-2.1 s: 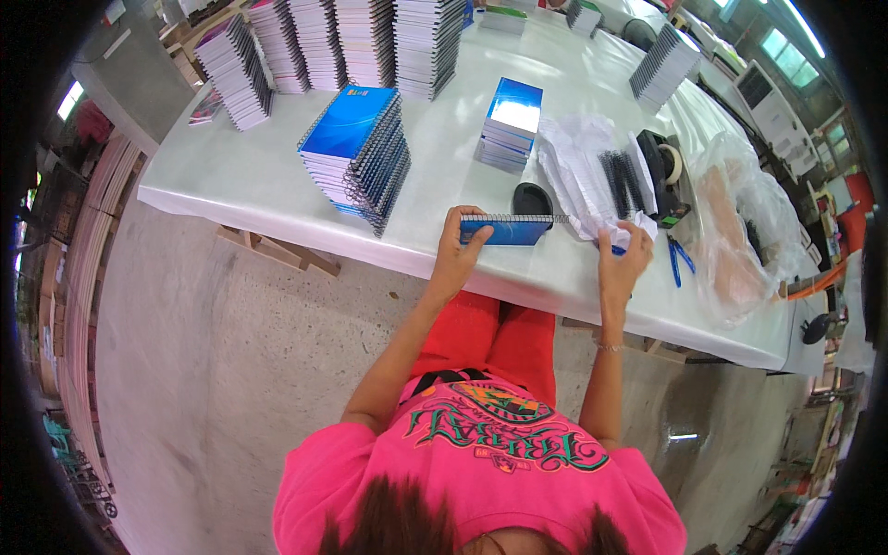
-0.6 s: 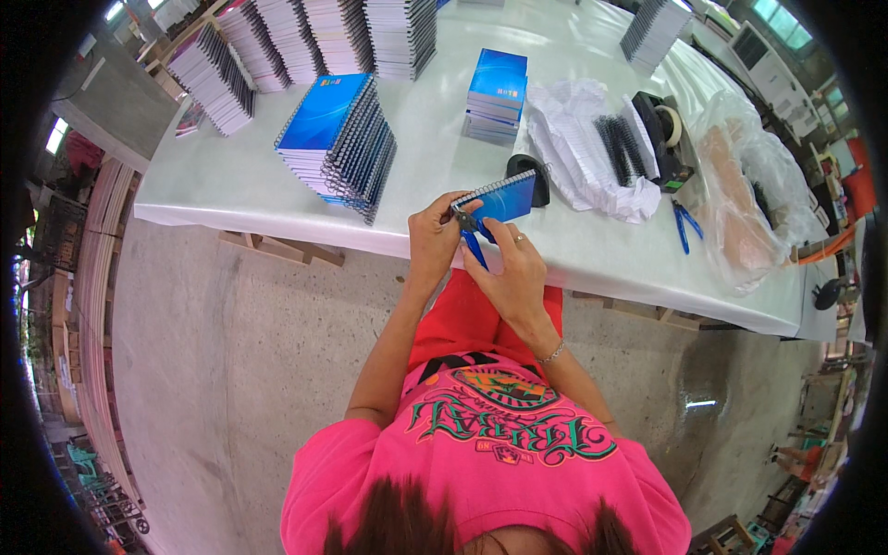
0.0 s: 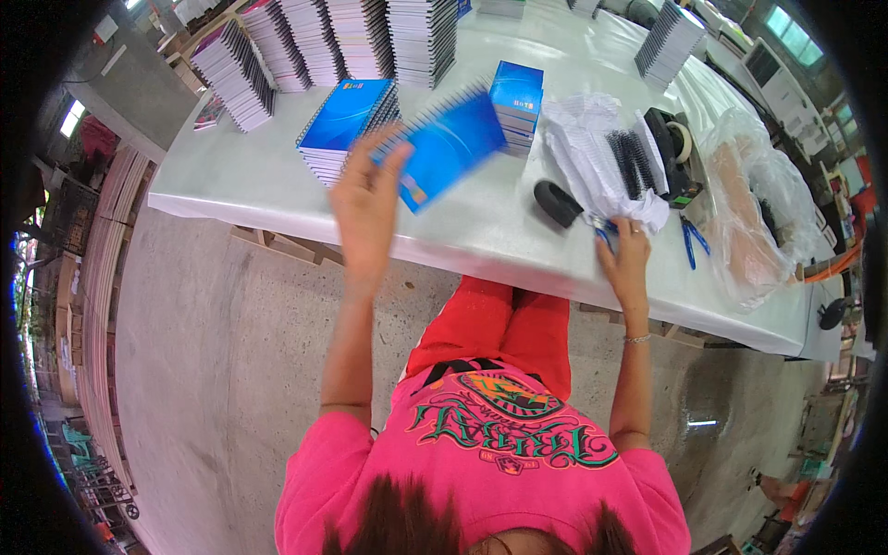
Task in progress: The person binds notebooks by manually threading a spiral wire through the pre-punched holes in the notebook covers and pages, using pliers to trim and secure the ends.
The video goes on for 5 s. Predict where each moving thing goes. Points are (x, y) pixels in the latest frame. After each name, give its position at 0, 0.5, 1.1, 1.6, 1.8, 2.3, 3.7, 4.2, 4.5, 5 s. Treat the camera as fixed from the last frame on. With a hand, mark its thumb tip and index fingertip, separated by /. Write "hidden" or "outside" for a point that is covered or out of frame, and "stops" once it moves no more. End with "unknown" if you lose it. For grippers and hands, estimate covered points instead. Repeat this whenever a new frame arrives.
blue notebook: (444, 147) (336, 111) (352, 107) (338, 114) stops
blue notebook: (519, 87) (519, 87) (519, 87) (516, 87) (547, 86) (475, 178) (478, 203) (475, 202) (474, 204) (477, 209)
blue-handled pliers: (602, 229) (614, 235) (622, 241) stops
black rounded rubber pad: (556, 203) (556, 203) (534, 193) stops
left hand: (407, 149)/(399, 131) (300, 114)/(294, 118) (385, 134)/(330, 83) (403, 107)/(361, 48) (467, 115)/(444, 71) (456, 174)/(467, 154) (516, 214)/(495, 198) (515, 215)/(496, 199) (520, 216)/(495, 198) (499, 203)/(477, 168)
right hand: (598, 237)/(610, 221) (607, 237)/(621, 220) (533, 209)/(540, 189) (526, 94)/(535, 97) (542, 99)/(550, 97) (612, 147)/(628, 138) (543, 213)/(543, 198) (537, 218)/(538, 202) (537, 214)/(535, 205) (521, 204)/(528, 204)

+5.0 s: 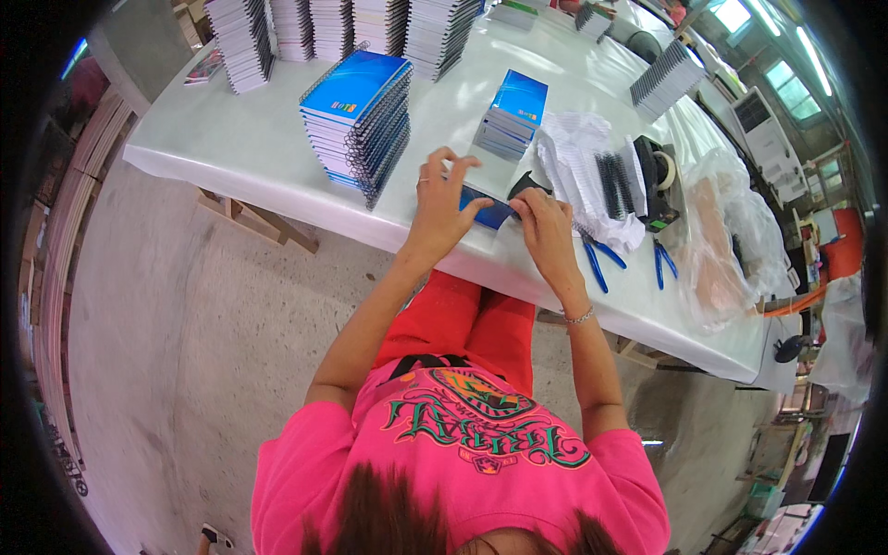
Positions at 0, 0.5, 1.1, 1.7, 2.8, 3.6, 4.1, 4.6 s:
blue notebook: (473, 204) (469, 204) (462, 208) (459, 209) (475, 214) (479, 225) (481, 221) (500, 209)
black rounded rubber pad: (527, 189) (535, 202) (531, 223) (526, 225) (532, 223) (513, 219) (500, 200) (521, 196)
black spiral wire coil: (542, 215) (545, 241) (525, 245) (527, 258) (516, 254) (505, 240) (492, 222) (505, 197)
left hand: (491, 202)/(476, 166) (480, 207)/(457, 179) (467, 212)/(447, 185) (464, 212)/(446, 183) (481, 221)/(457, 164) (481, 231)/(466, 174) (483, 227)/(469, 174) (484, 197)/(473, 188)
right hand: (512, 206)/(519, 208) (534, 234)/(541, 216) (530, 244)/(542, 230) (524, 263)/(526, 236) (533, 232)/(536, 227) (519, 245)/(522, 233) (503, 225)/(506, 214) (584, 258)/(615, 246)

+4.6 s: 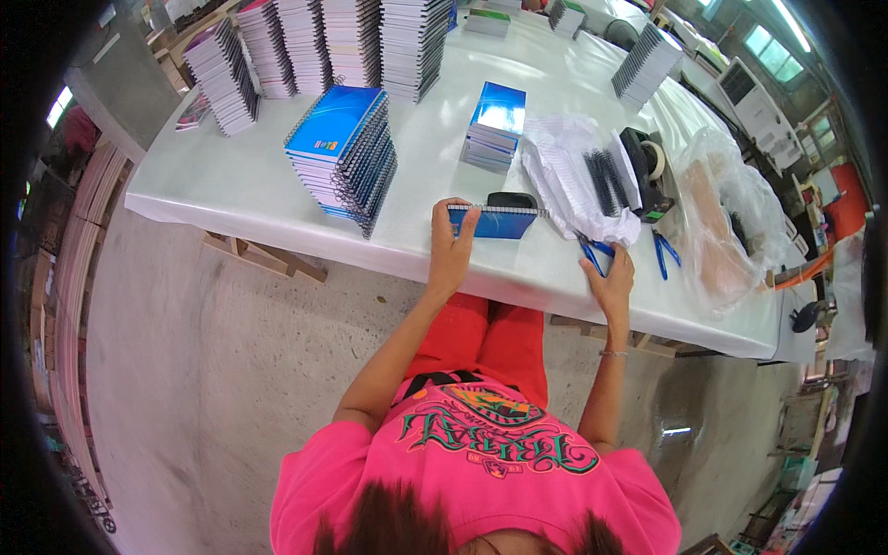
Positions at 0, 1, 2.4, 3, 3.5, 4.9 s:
blue notebook: (493, 222) (494, 221) (385, 144) (337, 125) (344, 128) (332, 118)
blue-handled pliers: (594, 251) (469, 249) (587, 238) (597, 240) stops
black spiral wire coil: (497, 210) (494, 209) (390, 111) (363, 124) (369, 128) (357, 122)
left hand: (476, 212)/(465, 204) (455, 225)/(469, 208) (334, 118)/(341, 88) (382, 73)/(394, 87) (397, 97)/(396, 94) (468, 138)/(470, 112)
right hand: (585, 259)/(614, 243) (465, 268)/(485, 236) (582, 250)/(590, 226) (597, 224)/(598, 221) (555, 191)/(555, 190) (520, 123)/(524, 125)

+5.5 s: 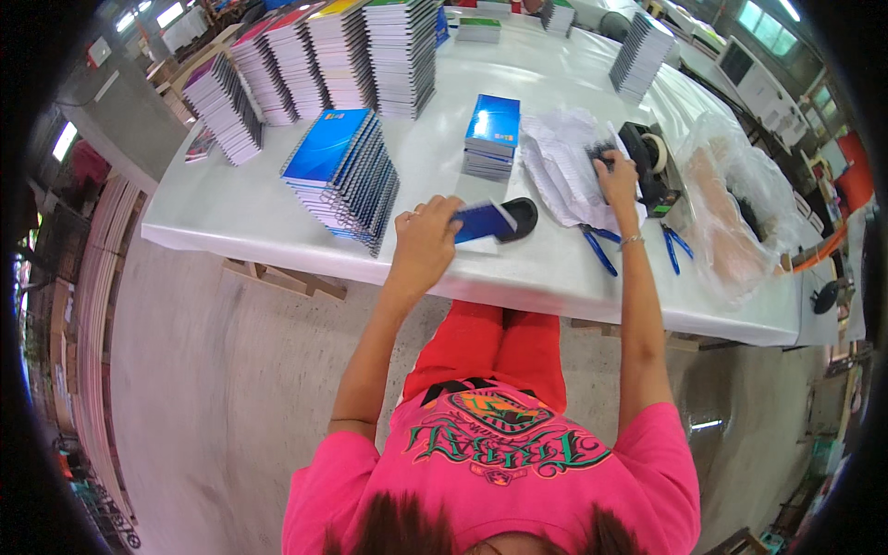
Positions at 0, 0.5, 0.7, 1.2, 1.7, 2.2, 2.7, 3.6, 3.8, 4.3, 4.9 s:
blue notebook: (472, 223) (457, 241) (457, 242) (459, 243) (459, 243) (457, 242) (457, 242) (458, 248) (450, 249) (452, 250) (459, 250)
black rounded rubber pad: (518, 218) (518, 218) (518, 218) (518, 218) (518, 218) (518, 218) (518, 218) (518, 218) (501, 220) (508, 246) (515, 249)
black spiral wire coil: hidden hidden (593, 161) (534, 235) (529, 241) (529, 239) (529, 240) (536, 241) (529, 270) (517, 275) (513, 274)
left hand: (452, 225)/(457, 206) (506, 253)/(466, 229) (500, 246)/(464, 228) (497, 245)/(469, 235) (497, 247)/(468, 233) (501, 248)/(467, 233) (497, 249)/(467, 230) (471, 250)/(433, 226) (459, 254)/(424, 228) (468, 260)/(433, 223) (479, 261)/(430, 195)
right hand: (595, 161)/(605, 154) (604, 160)/(602, 149) (601, 154)/(593, 132) (523, 240)/(523, 228) (515, 245)/(511, 237) (514, 242)/(509, 233) (511, 240)/(509, 240) (499, 240)/(503, 234) (502, 237)/(504, 219) (516, 259)/(510, 257) (535, 260)/(524, 256)

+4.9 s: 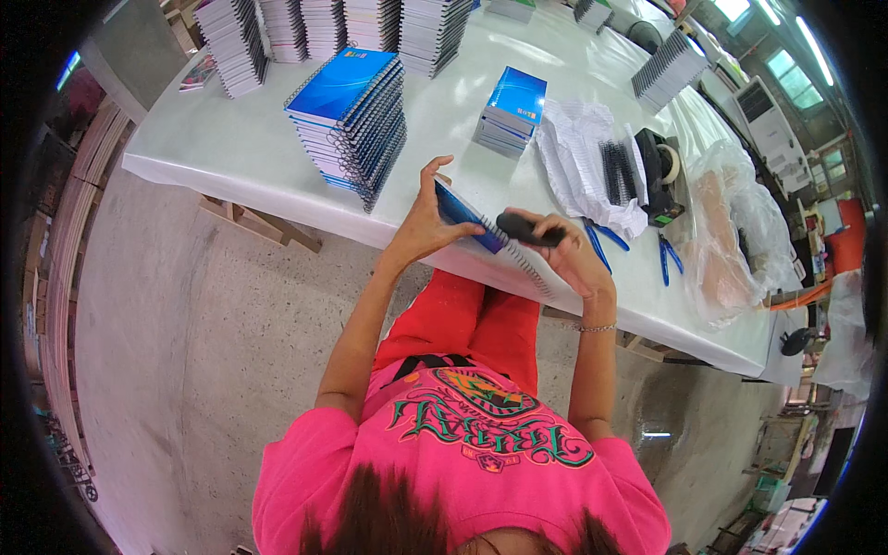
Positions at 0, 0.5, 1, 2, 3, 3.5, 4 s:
blue notebook: (469, 218) (479, 225) (490, 220) (490, 227) (506, 224) stops
blue-handled pliers: (599, 237) (599, 237) (599, 237) (599, 237) (606, 249) (503, 255) (489, 252)
black rounded rubber pad: (527, 229) (522, 223) (527, 216) (506, 204) (526, 185) stops
black spiral wire coil: (516, 254) (529, 247) (524, 242) (506, 228) (512, 201) stops
left hand: (483, 234)/(446, 156) (480, 229)/(454, 176) (473, 208)/(477, 190) (476, 208)/(483, 173) (493, 211)/(487, 204) (485, 218)/(484, 209) (476, 226)/(481, 208)
right hand: (547, 244)/(535, 238) (523, 226)/(521, 231) (553, 202)/(546, 218) (521, 197)/(516, 208) (591, 255)/(611, 245) (489, 276)/(513, 240) (477, 276)/(498, 239)

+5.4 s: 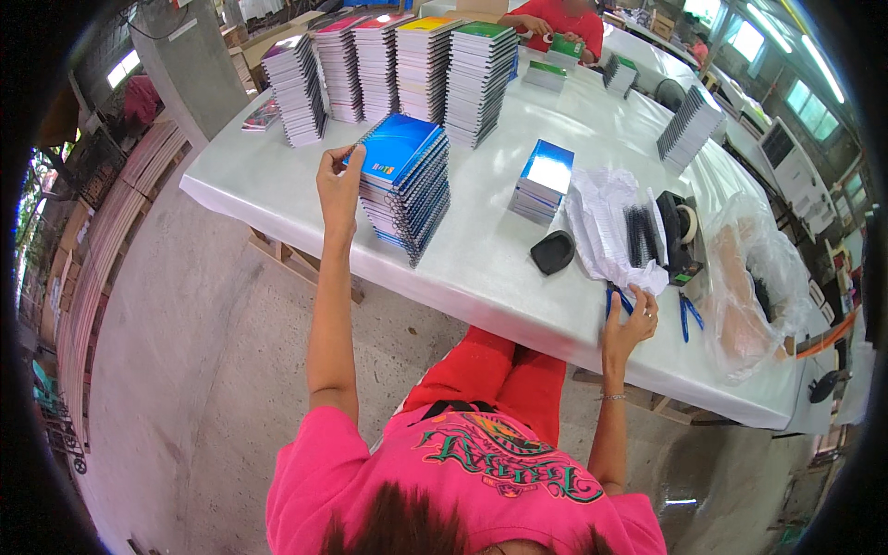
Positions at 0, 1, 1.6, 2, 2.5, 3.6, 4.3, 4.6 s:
blue notebook: (547, 166) (557, 167) (538, 230) (510, 274) (514, 271) (511, 266) (510, 266) (495, 270)
black spiral wire coil: hidden hidden hidden (632, 224) (611, 247) (570, 282) (575, 278) (555, 292)
left hand: (361, 147)/(356, 149) (352, 145)/(338, 141) (514, 235)/(510, 222) (504, 281)/(506, 262) (547, 285)/(517, 261) (546, 282)/(524, 258) (514, 261)/(494, 234) (499, 271)/(478, 248)
right hand: (615, 295)/(631, 286) (557, 177)/(565, 182) (595, 216)/(596, 212) (629, 234)/(631, 226) (604, 253)/(603, 232) (561, 285)/(562, 276) (549, 271)/(552, 269) (549, 273)/(556, 260)

